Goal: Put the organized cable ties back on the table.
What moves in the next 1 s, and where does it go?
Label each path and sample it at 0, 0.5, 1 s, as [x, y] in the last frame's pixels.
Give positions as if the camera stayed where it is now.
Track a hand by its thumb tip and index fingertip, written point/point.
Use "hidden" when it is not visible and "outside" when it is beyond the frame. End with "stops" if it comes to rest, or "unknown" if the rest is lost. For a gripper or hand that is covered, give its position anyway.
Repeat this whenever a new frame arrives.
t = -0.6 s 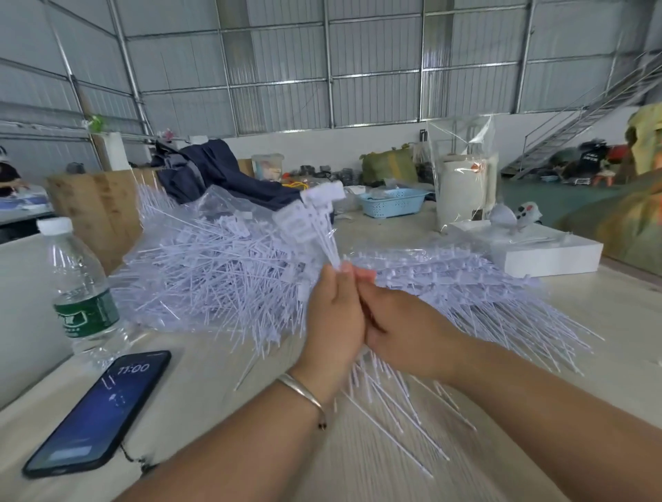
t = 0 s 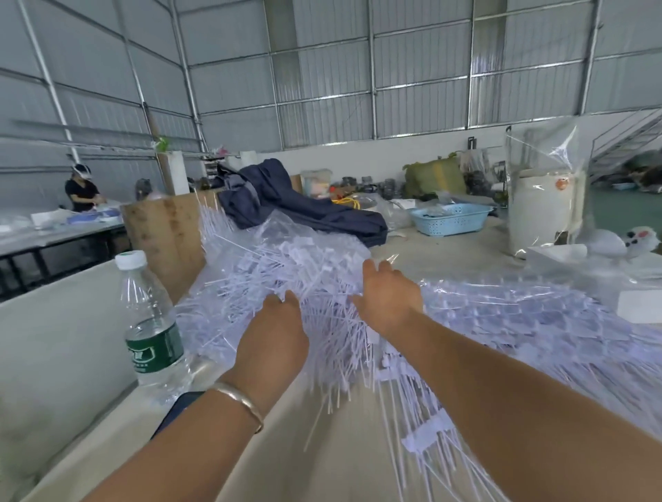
left hand: [282, 321]/[285, 281] [308, 301]/[308, 267] [311, 261]/[311, 251]
right hand: [359, 293]/[371, 266] [374, 208]/[373, 240] [352, 228]/[355, 252]

